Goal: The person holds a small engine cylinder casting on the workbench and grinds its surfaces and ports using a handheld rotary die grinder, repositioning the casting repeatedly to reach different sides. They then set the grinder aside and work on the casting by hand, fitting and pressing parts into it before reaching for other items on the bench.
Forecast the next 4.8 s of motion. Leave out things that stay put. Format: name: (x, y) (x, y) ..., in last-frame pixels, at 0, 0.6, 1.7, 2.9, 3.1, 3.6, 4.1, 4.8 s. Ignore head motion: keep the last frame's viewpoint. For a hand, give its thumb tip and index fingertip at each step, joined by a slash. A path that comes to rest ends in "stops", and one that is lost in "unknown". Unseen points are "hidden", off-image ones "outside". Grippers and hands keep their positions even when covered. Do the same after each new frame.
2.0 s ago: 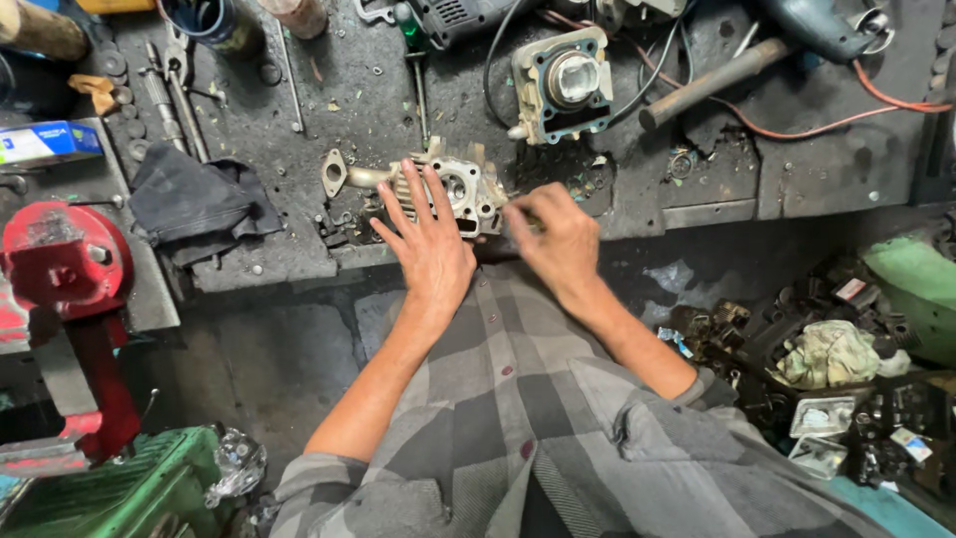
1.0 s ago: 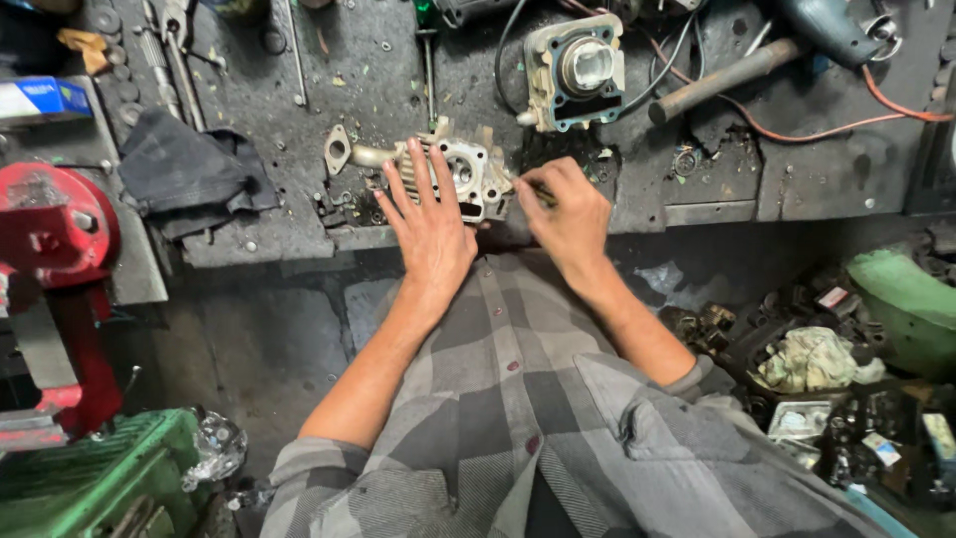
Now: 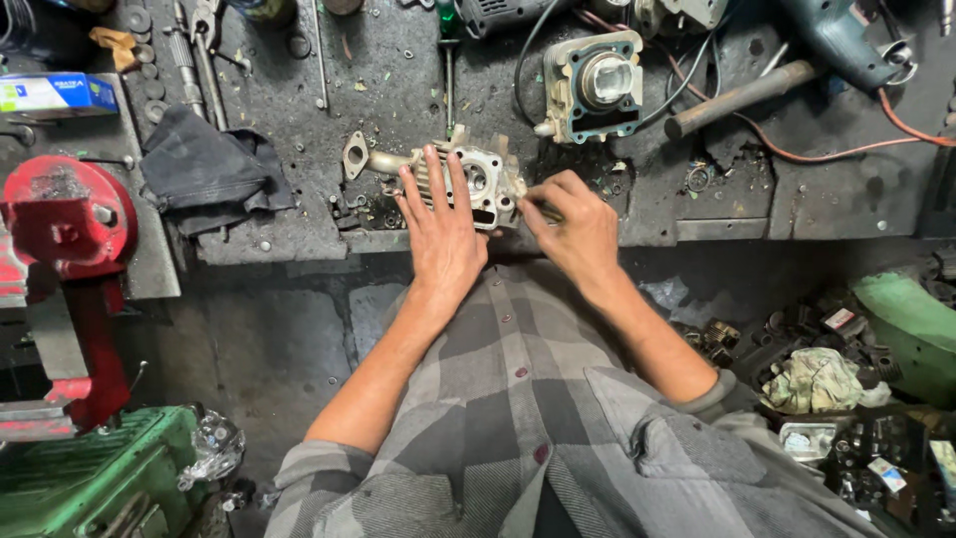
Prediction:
left hand: (477, 230)/(448, 156) (480, 233)/(451, 157) (472, 235)/(450, 153) (466, 231)/(450, 151) (473, 232)/(440, 150) (474, 229)/(438, 144) (485, 233)/(443, 147) (487, 216)/(456, 131)
right hand: (524, 199)/(532, 194) (526, 189)/(536, 182) (529, 190)/(531, 175) (513, 183)/(517, 168) (514, 188)/(522, 170) (501, 195)/(508, 179) (499, 194)/(507, 179) (487, 50)/(476, 20)

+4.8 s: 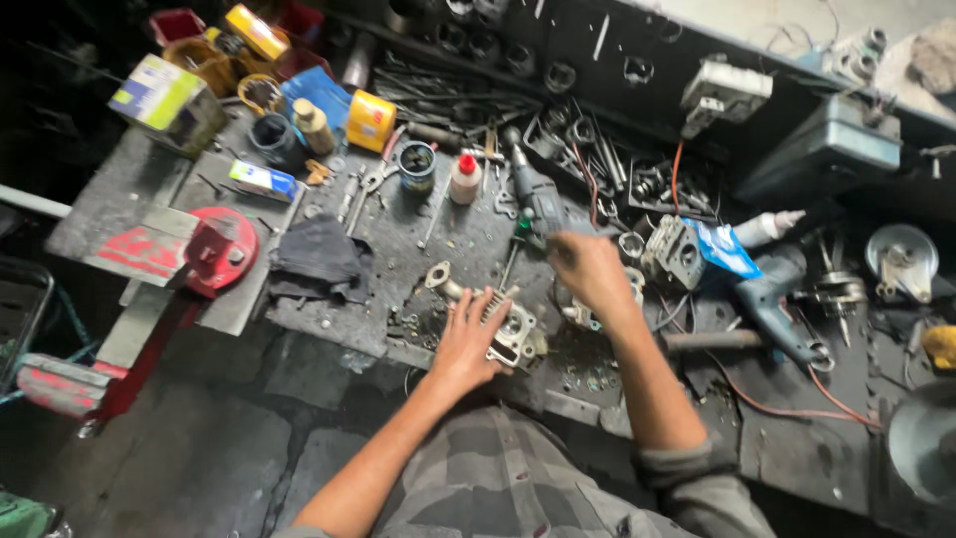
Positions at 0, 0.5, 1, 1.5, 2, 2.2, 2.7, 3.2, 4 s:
metal engine cylinder head with curved pipe: (503, 326) (504, 325) (501, 329) (494, 342) (483, 331) (470, 329) (452, 333) (436, 319) (435, 321)
left hand: (507, 371)/(507, 299) (507, 368)/(506, 308) (478, 287)/(473, 275) (460, 357)/(451, 328) (458, 368)/(450, 316) (419, 368)/(426, 298) (401, 320)/(445, 290) (441, 266)/(468, 266) (405, 353)/(431, 288)
right hand: (548, 255)/(546, 238) (531, 238)/(533, 225) (561, 358)/(564, 362) (541, 363)/(551, 328) (538, 336)/(529, 323) (527, 325)/(515, 322) (452, 373)/(497, 326) (432, 367)/(459, 347) (497, 389)/(500, 378)

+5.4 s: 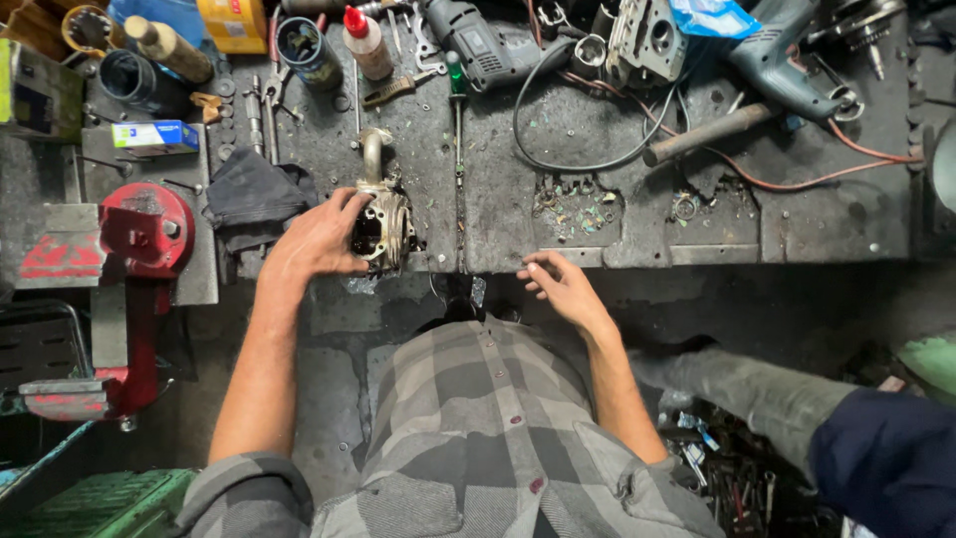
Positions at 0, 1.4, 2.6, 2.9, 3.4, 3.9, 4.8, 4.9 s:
left hand: (361, 270)/(367, 193) (368, 279)/(374, 207) (409, 234)/(371, 192) (384, 227)/(346, 196) (421, 244)/(383, 213) (425, 256)/(379, 212) (429, 266)/(386, 219) (429, 264)/(385, 218)
right hand: (532, 267)/(525, 262) (518, 248)/(513, 245) (511, 254)/(506, 249) (519, 258)/(514, 253) (507, 258)/(502, 253) (504, 254)/(499, 249) stops

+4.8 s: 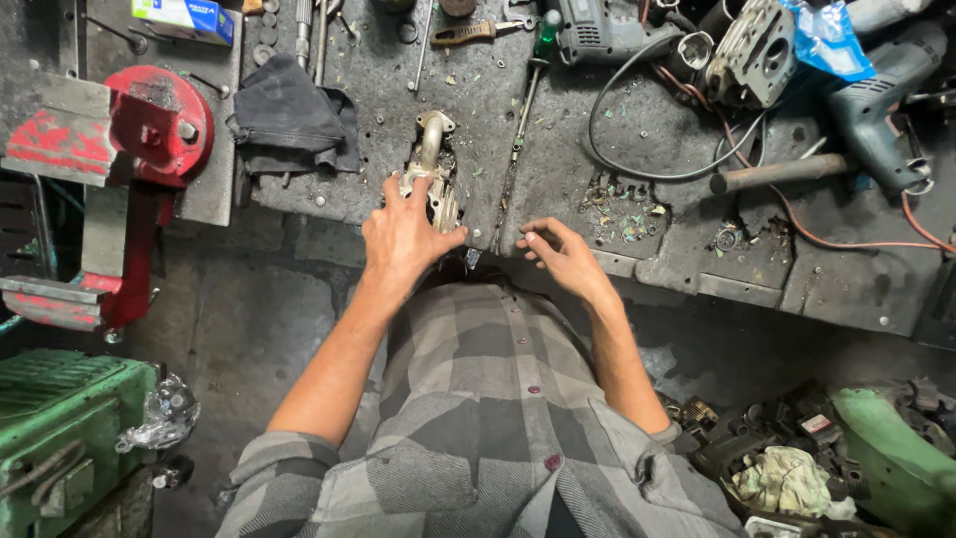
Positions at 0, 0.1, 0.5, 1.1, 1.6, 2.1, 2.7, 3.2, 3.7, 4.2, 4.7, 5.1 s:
metal engine cylinder head with curved pipe: (429, 200) (429, 199) (432, 203) (432, 217) (429, 214) (432, 214) (429, 224) (429, 212) (444, 218) (449, 228) (445, 221) (438, 215)
left hand: (462, 236)/(428, 174) (463, 235)/(427, 174) (462, 210)/(426, 174) (396, 184)/(381, 161) (420, 198)/(408, 173) (414, 197)/(405, 169) (409, 182)/(400, 162) (409, 165)/(405, 145) (421, 176)/(432, 158) (430, 187)/(446, 176) (426, 173)/(431, 153) (446, 181)/(424, 149)
right hand: (529, 239)/(523, 231) (532, 238)/(526, 230) (524, 238)/(518, 232) (453, 205)/(461, 176) (441, 205)/(447, 175) (445, 212)/(468, 177) (437, 194)/(473, 163) (437, 171)/(464, 144) (452, 184)/(475, 163) (467, 201)/(477, 182) (449, 202)/(472, 172) (442, 216)/(472, 198)

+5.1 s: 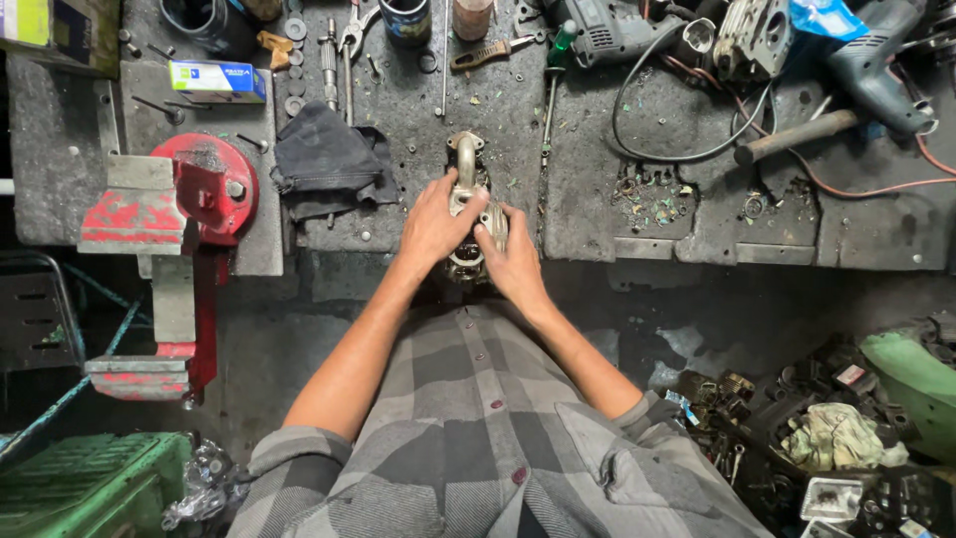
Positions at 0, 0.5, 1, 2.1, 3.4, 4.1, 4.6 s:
right hand: (480, 232)/(502, 210) (477, 227)/(500, 205) (479, 227)/(498, 201) (479, 229)/(502, 206) (477, 228)/(499, 202) (476, 226)/(485, 194) (477, 225)/(488, 194)

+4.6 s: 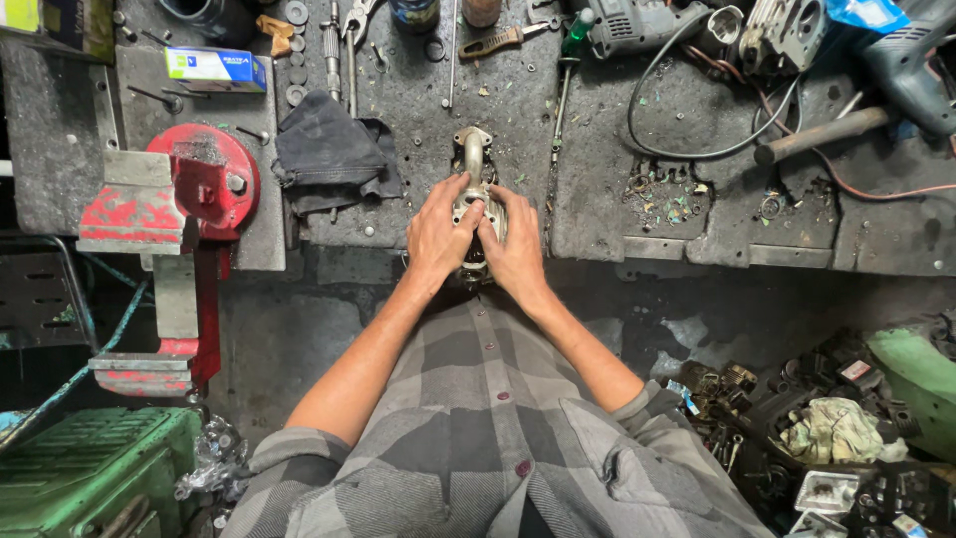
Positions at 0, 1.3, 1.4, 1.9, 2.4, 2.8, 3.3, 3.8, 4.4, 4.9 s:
metal engine cylinder head with curved pipe: (476, 229) (475, 226) (475, 226) (475, 217) (477, 223) (473, 225) (476, 219) (475, 221) (469, 214) (471, 204)
left hand: (479, 206)/(464, 175) (474, 199)/(457, 169) (473, 197)/(455, 166) (469, 187)/(445, 156) (473, 198)/(450, 163) (477, 206)/(455, 170) (476, 201)/(454, 165) (469, 189)/(446, 157) (467, 183)/(446, 150) (471, 166)/(457, 137)
right hand: (483, 221)/(495, 189) (480, 209)/(503, 185) (480, 210)/(509, 186) (478, 202)/(508, 175) (483, 209)/(498, 188) (482, 216)/(489, 193) (478, 207)/(499, 180) (485, 217)/(491, 175) (478, 199)/(500, 169) (483, 193)/(491, 164)

